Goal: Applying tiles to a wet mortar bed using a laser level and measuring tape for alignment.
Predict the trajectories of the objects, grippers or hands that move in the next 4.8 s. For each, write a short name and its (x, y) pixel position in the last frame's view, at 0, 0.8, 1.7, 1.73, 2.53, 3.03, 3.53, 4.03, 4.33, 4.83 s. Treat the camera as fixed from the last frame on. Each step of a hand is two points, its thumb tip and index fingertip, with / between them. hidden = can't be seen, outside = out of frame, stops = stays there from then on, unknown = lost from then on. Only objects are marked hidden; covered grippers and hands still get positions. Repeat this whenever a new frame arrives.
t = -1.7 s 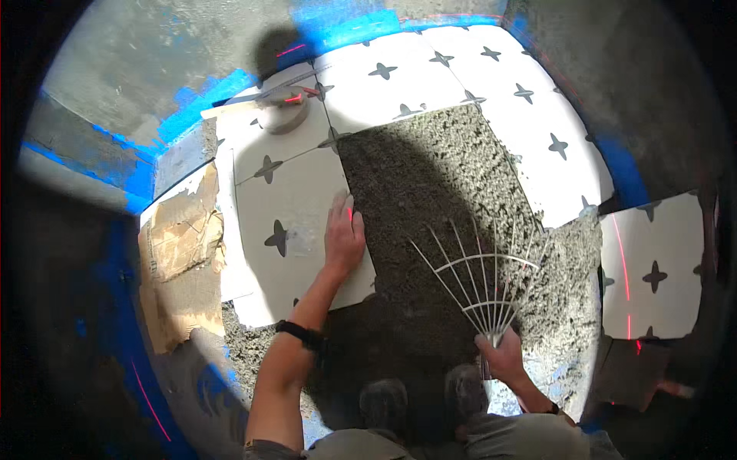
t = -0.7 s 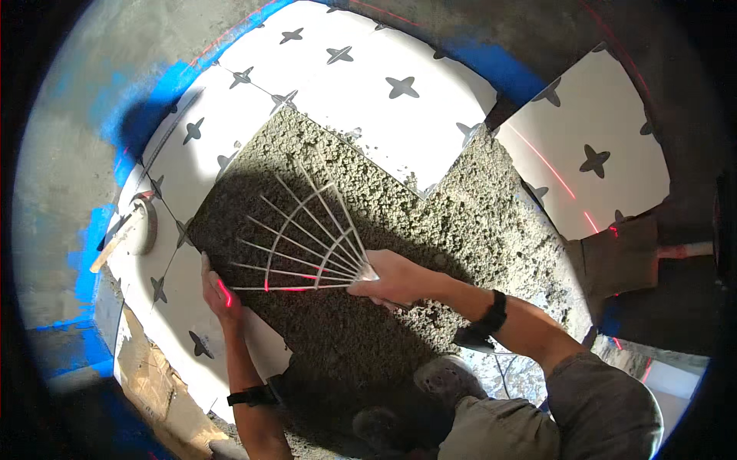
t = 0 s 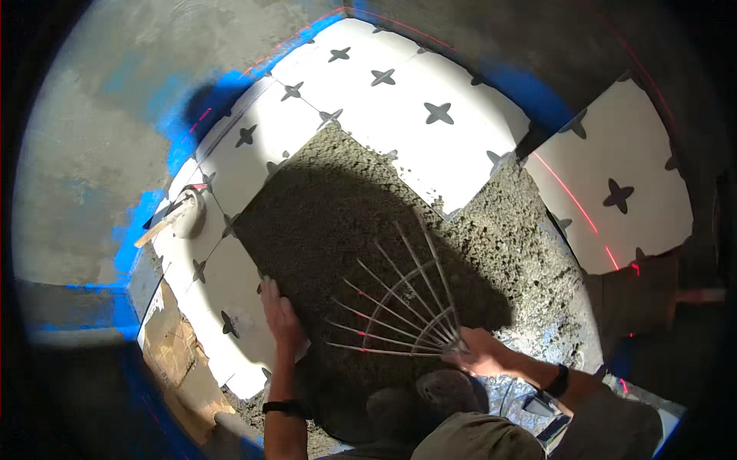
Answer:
metal wire fan rake: (409, 305) (439, 321) (462, 331) (472, 330) (558, 311) (543, 293) (552, 289) (486, 304) (433, 297) (445, 331)
left hand: (283, 297)/(272, 281) (292, 307)/(283, 289) (296, 279)/(288, 262) (300, 266)/(293, 249) (422, 227)/(426, 204) (379, 176)/(373, 151) (455, 254)/(465, 229) (308, 308)/(307, 314) (303, 335)/(298, 334) (323, 343)/(314, 330)
right hand: (443, 357)/(452, 345) (463, 384)/(482, 367) (480, 389)/(499, 376) (486, 390)/(506, 379) (546, 383)/(564, 372) (534, 363)/(554, 363) (538, 358)/(548, 360) (499, 370)/(514, 364) (457, 355)/(465, 342) (476, 382)/(487, 371)

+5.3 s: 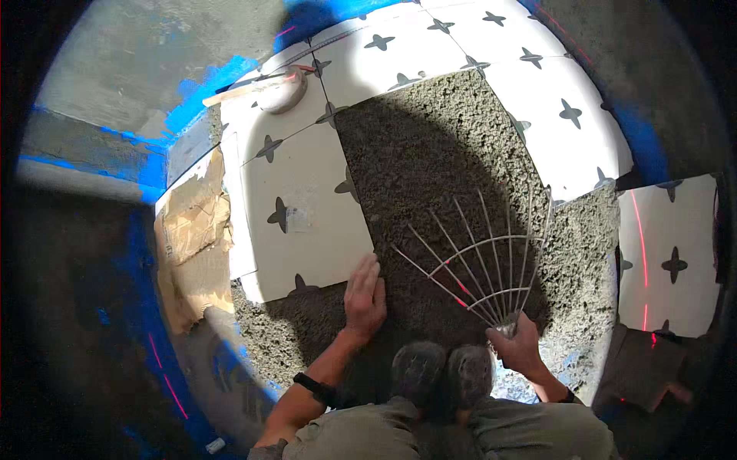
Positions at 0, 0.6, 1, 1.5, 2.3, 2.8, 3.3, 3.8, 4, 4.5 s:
metal wire fan rake: (481, 267) (459, 155) (445, 166) (480, 196) (470, 197) (503, 213) (516, 215) stops
left hand: (380, 281)/(377, 262) (373, 224)/(376, 209) (378, 218)/(378, 206) (387, 210)/(385, 207) (357, 199)/(355, 192) (335, 120)/(331, 122) (333, 122)/(327, 124) (335, 121)/(329, 123) (332, 120)/(326, 124) (324, 123)/(322, 126)
right hand: (487, 328)/(499, 321) (453, 220)/(469, 223) (481, 237)/(494, 229) (513, 263)/(525, 257) (522, 258)/(531, 249) (531, 285)/(541, 281) (534, 305)/(547, 290) (537, 297)/(547, 284) (537, 298)/(545, 286) (534, 304)/(549, 296)

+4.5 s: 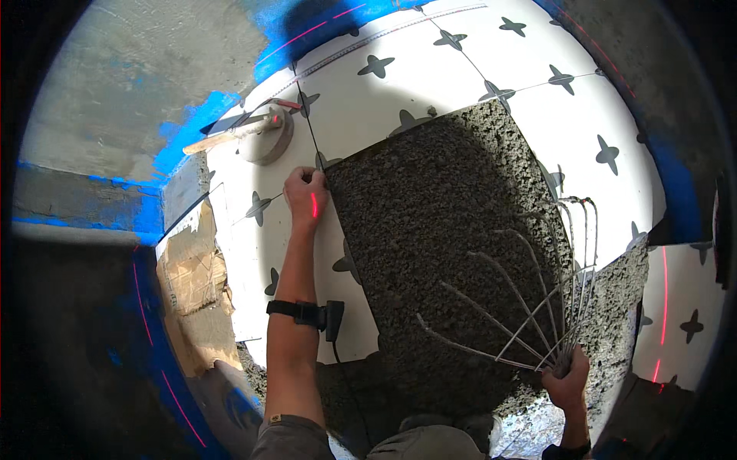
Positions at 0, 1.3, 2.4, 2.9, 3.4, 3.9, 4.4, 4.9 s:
metal wire fan rake: (536, 301) (502, 318) (500, 331) (502, 327) (483, 317) stops
left hand: (317, 173)/(316, 174) (272, 263)/(272, 265) (276, 315)/(259, 319) (269, 316)/(257, 320) (245, 278)/(243, 287) (251, 291)/(241, 299) (249, 291)/(242, 300) (257, 289)/(248, 296)
right hand: (547, 373)/(563, 365) (554, 365)/(570, 352) (546, 360)/(561, 345) (538, 364)/(554, 352) (628, 347)/(637, 331) (510, 316)/(525, 308) (420, 284)/(438, 277) (294, 148)/(292, 128)

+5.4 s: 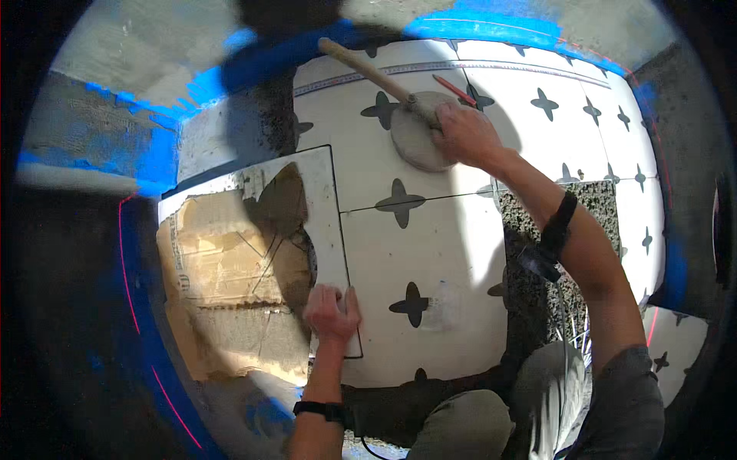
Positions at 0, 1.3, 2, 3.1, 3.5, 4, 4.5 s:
round tamper with wooden handle: (417, 121) (552, 195) (534, 264) (534, 254) (534, 250) (489, 240) (412, 170)
left hand: (349, 289)/(338, 298) (344, 284)/(331, 294) (335, 279)/(322, 290) (333, 281)/(322, 291) (333, 280)/(323, 291) (343, 281)/(332, 290) (352, 282)/(339, 290)
right hand: (443, 126)/(446, 118) (568, 231)/(569, 214) (532, 298)/(542, 268) (531, 289)/(540, 260) (530, 288)/(539, 259) (497, 282)/(500, 246) (408, 202)/(409, 186)

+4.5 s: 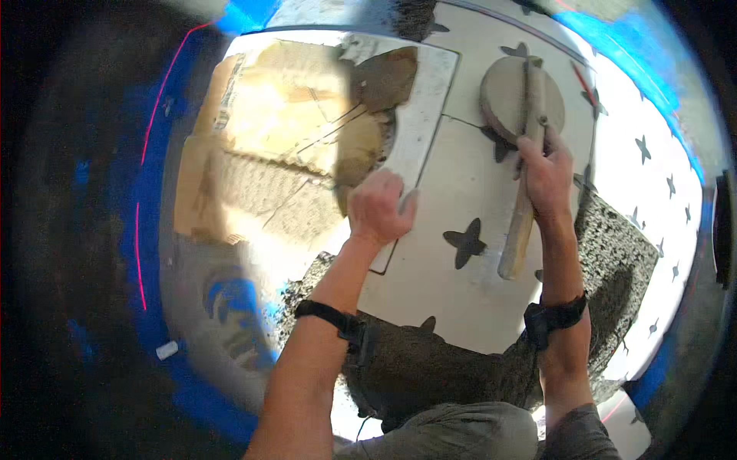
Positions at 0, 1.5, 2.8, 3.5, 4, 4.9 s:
metal wire fan rake: hidden (574, 367) (640, 325) (656, 296) (617, 324) (613, 291)
round tamper with wooden handle: (526, 121) (493, 111) stops
left hand: (414, 193)/(397, 194) (382, 161)/(365, 167) stops
right hand: (523, 140)/(524, 130) (534, 411)/(541, 409) (585, 371)/(587, 378) (605, 326)/(609, 331) (570, 373)/(574, 379) (581, 349)/(583, 346)

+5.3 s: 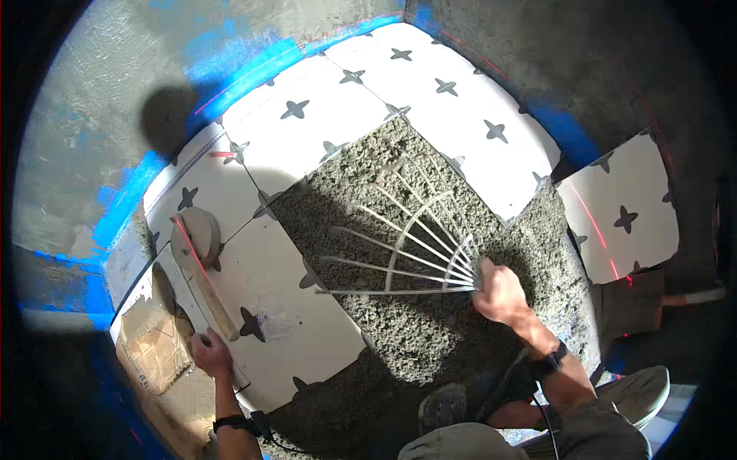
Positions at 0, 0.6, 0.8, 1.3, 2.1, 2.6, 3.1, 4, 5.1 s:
metal wire fan rake: (405, 244) (365, 215) (375, 236) (403, 199) (395, 185) (412, 236) (387, 186) (387, 219) (472, 327)
right hand: (478, 287)/(481, 277) (450, 257)/(452, 250) (454, 270)/(454, 260) (471, 237)/(468, 233) (466, 215)/(463, 210) (479, 273)/(483, 263) (442, 241)/(453, 232) (409, 286)/(428, 280) (489, 391)/(505, 375)

